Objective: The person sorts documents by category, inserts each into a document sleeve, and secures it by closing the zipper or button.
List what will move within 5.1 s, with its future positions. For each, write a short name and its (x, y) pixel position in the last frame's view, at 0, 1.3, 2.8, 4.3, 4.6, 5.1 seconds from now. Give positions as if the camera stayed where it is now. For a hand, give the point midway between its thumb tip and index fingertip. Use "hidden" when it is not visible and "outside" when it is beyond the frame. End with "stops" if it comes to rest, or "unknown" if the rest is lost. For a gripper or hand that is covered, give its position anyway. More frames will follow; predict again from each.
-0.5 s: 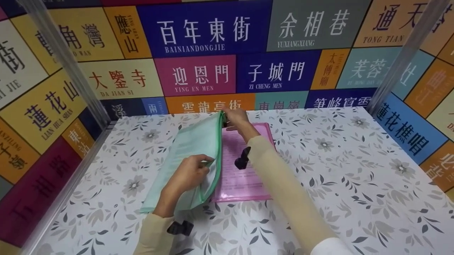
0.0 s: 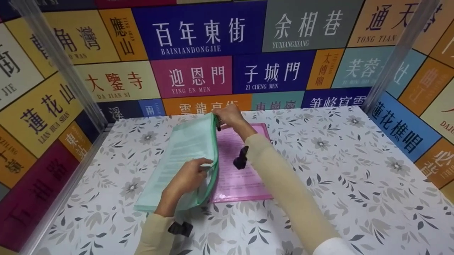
green zippered document sleeve with papers: (183, 160) (179, 161) (178, 160) (183, 159) (183, 158) (190, 153)
left hand: (214, 164) (211, 126) (210, 123) (220, 141) (218, 140) (219, 163)
right hand: (218, 111) (209, 109) (210, 110) (217, 104) (218, 104) (222, 102)

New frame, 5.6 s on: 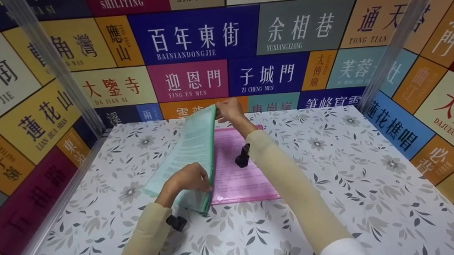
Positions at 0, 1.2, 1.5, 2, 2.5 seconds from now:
left hand: (213, 187) (212, 220) (220, 195) (211, 191) unknown

